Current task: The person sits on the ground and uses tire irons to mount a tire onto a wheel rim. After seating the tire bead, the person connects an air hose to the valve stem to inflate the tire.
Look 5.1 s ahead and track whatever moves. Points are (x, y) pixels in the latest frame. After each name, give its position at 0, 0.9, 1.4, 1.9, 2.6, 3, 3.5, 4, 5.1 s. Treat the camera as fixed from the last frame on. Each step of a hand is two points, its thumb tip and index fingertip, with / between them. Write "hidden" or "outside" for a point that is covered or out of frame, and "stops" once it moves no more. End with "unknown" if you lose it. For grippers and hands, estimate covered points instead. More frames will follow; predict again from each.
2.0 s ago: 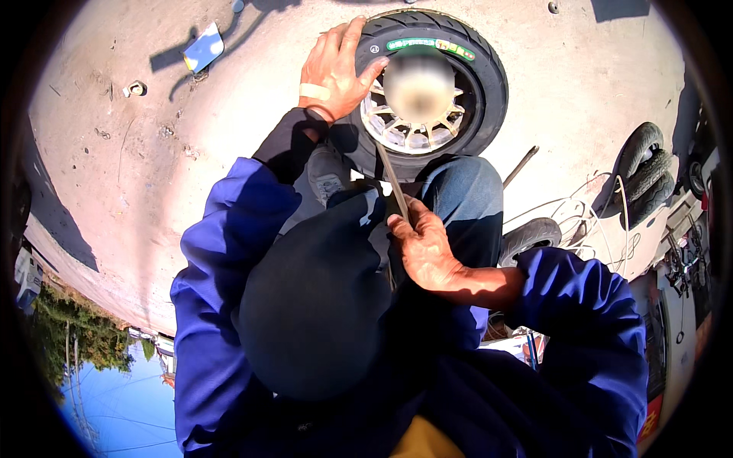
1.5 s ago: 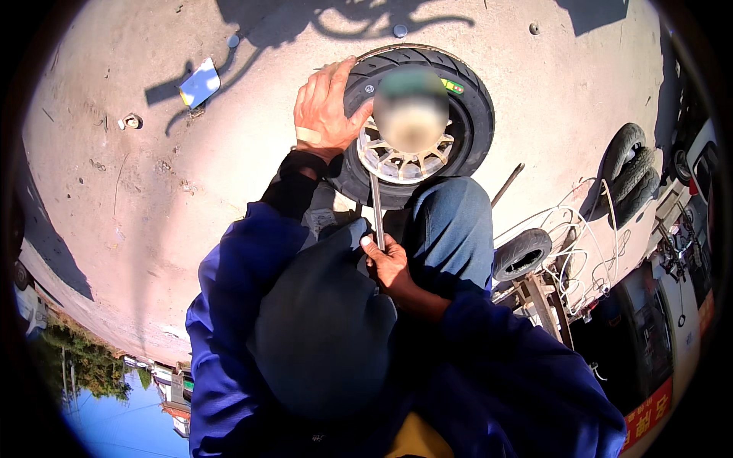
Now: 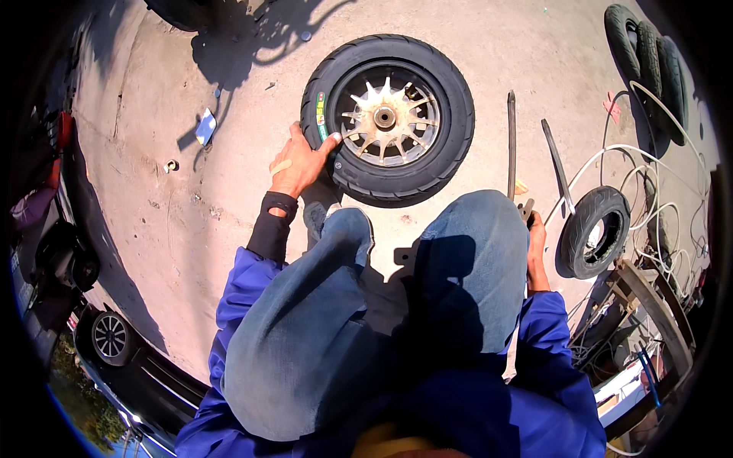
black tire on spoked wheel rim: (386, 118) (386, 119) (378, 115) (359, 116) stops
long steel tire iron: (511, 149) (511, 149) (511, 149) (511, 149) (511, 149) (515, 149) (399, 106) (380, 98) (304, 33)
left hand: (337, 136)/(297, 126) (367, 99)/(376, 90) (353, 97)/(352, 94) (341, 131)/(330, 117) (317, 96)/(292, 66) (321, 94)/(294, 65) (320, 94)/(294, 63) (316, 91)/(295, 63) (323, 36)/(314, 40)
right hand: (518, 218)/(522, 212) (496, 167)/(503, 164) (497, 161)/(506, 159) (506, 174)/(517, 173) (512, 175)/(521, 173) (524, 180)/(529, 178) (435, 131)/(428, 112) (411, 120)/(400, 110) (468, 50)/(477, 46)

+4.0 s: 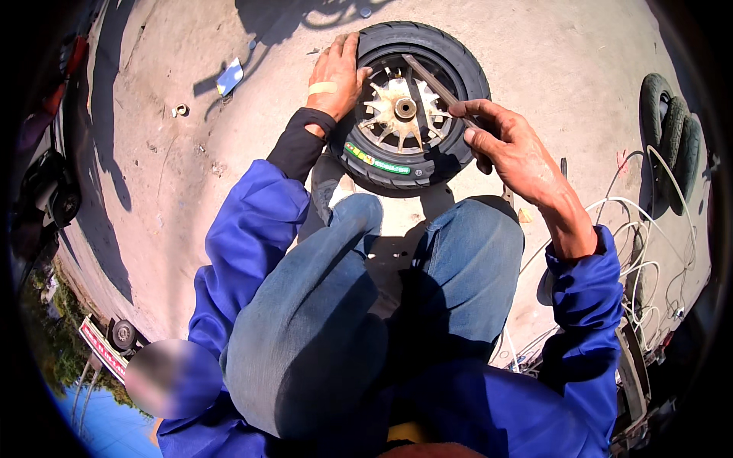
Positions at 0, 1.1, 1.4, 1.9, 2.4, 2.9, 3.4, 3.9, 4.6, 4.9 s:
long steel tire iron: (452, 101) (370, 7) (363, 5) (375, 8) (381, 7) (383, 8) (388, 9) stops
small metal bead clamp tool: (512, 197) (512, 197) (508, 198) (533, 146) (430, 41) (419, 33) (411, 40) (395, 40) (395, 45) (410, 48)
left hand: (367, 68)/(355, 34) (388, 18)/(375, 18) (383, 16)/(372, 19) (391, 21)/(381, 17) (401, 19)/(387, 17) (401, 19)/(389, 19) (404, 20)/(390, 19) (403, 17)/(386, 17) (407, 18)/(397, 15) (409, 16)/(400, 17)
right hand: (470, 130)/(457, 116) (526, 79)/(533, 79) (502, 208)/(516, 201) (527, 152)/(536, 151) (433, 47)/(448, 40) (414, 44)/(434, 43) (415, 51)/(427, 48) (395, 47)/(415, 38) (395, 63)/(414, 61) (424, 59)/(439, 54)

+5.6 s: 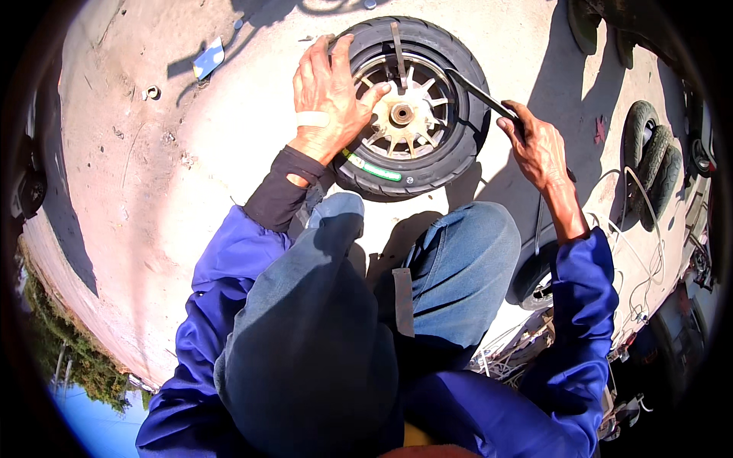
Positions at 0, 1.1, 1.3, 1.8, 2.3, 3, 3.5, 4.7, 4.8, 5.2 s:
long steel tire iron: (507, 114) (440, 107) (423, 136) (319, 186) (270, 179) (278, 151) (290, 168) (321, 195) (337, 175) (455, 54)
left hand: (386, 90)/(350, 42) (356, 75)/(325, 38) (359, 63)/(325, 37) (360, 69)/(334, 34) (350, 70)/(334, 38) (371, 34)/(348, 27) (370, 34)/(350, 21) (344, 52)/(323, 40) stops
right hand: (495, 120)/(506, 105) (420, 113)/(420, 107) (426, 147)/(418, 135) (310, 167)/(308, 176) (256, 174)/(257, 176) (226, 138)/(218, 138) (256, 174)/(248, 175) (305, 207)/(301, 207) (316, 184)/(311, 181) (458, 61)/(463, 52)

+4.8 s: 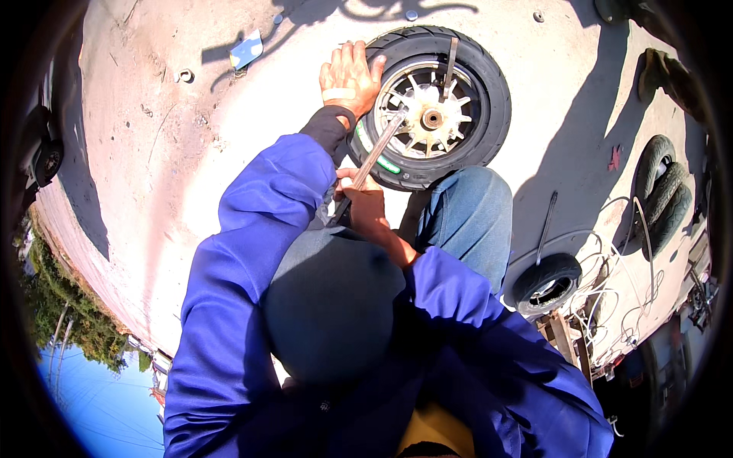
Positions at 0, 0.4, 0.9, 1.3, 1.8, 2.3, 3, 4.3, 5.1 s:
black tire on spoked wheel rim: (431, 113) (433, 113) (433, 113) (433, 113) (434, 115) (441, 115) (426, 103) stops
long steel tire iron: (364, 172) (486, 83) (462, 104) (465, 149) (401, 222) (390, 222) (380, 174) (451, 106) (381, 203)
left hand: (383, 59)/(363, 42) (386, 59)/(366, 42) (386, 56)/(364, 38) (387, 58)/(366, 40) (393, 64)/(374, 40) (396, 97)/(359, 54) (377, 38)/(365, 29) (378, 41)/(370, 25) (393, 53)/(372, 30)
right hand: (344, 178)/(340, 175) (487, 92)/(494, 80) (459, 121)/(456, 105) (474, 146)/(465, 141) (385, 246)/(410, 218) (375, 231)/(389, 208) (373, 203)/(379, 181) (461, 108)/(463, 101) (367, 232)/(376, 213)

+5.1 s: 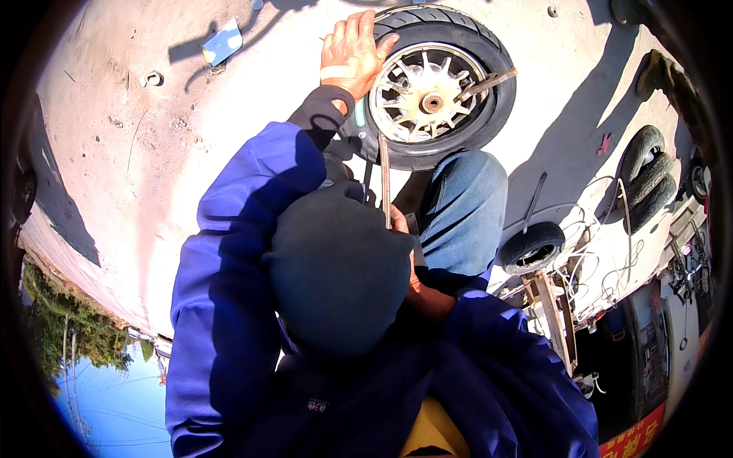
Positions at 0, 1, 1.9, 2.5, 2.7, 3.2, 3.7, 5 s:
long steel tire iron: (386, 197) (374, 171) (477, 119) (446, 85) (458, 133) (390, 200) (371, 192) (472, 85)
left hand: (396, 41)/(371, 13) (379, 74)/(340, 34) (364, 43)/(347, 16) (378, 44)/(350, 13) (391, 62)/(373, 16) (386, 59)/(370, 17) (376, 80)/(335, 36) (390, 59)/(361, 23)
right hand: (376, 227)/(381, 205) (361, 211)/(359, 198) (495, 123)/(503, 115) (460, 79)/(457, 68) (476, 141)/(459, 129) (384, 231)/(397, 207) (353, 216)/(358, 204) (476, 80)/(492, 72)

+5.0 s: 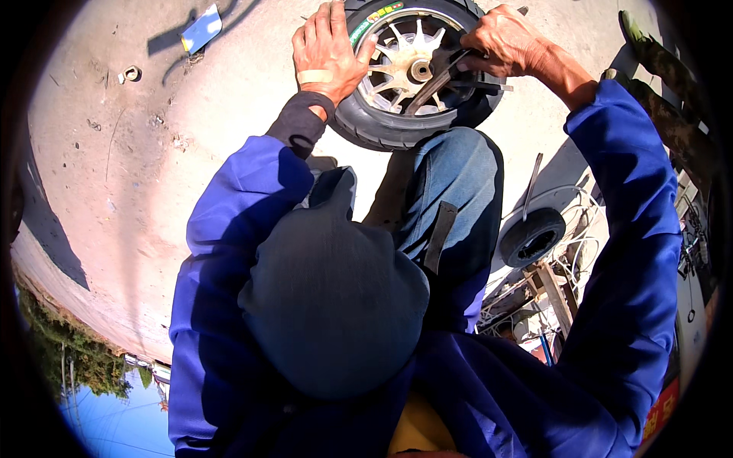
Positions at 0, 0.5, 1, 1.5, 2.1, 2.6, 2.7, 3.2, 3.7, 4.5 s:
black tire on spoked wheel rim: (419, 69) (419, 71) (417, 70) (407, 67) (420, 68) (419, 74) (419, 73) (416, 65) (416, 66) (408, 57)
long steel tire iron: (460, 60) (444, 65) (440, 73) (454, 86) (471, 120) (433, 188) (427, 191) (387, 182) (372, 172) (373, 149)
left hand: (373, 37)/(342, 1) (371, 54)/(343, 7) (373, 40)/(342, 1) (353, 46)/(325, 9) (373, 42)/(345, 0) (372, 47)/(342, 5) (370, 47)/(340, 6) (365, 36)/outside (351, 39)/(319, 21) (357, 42)/(311, 16)
right hand: (464, 54)/(479, 45) (449, 56)/(463, 41) (434, 78)/(446, 55) (463, 81)/(466, 74) (469, 123)/(471, 135) (427, 199)/(422, 193) (419, 203)/(417, 191) (371, 210)/(383, 181) (359, 205)/(373, 195) (363, 172)/(382, 161)

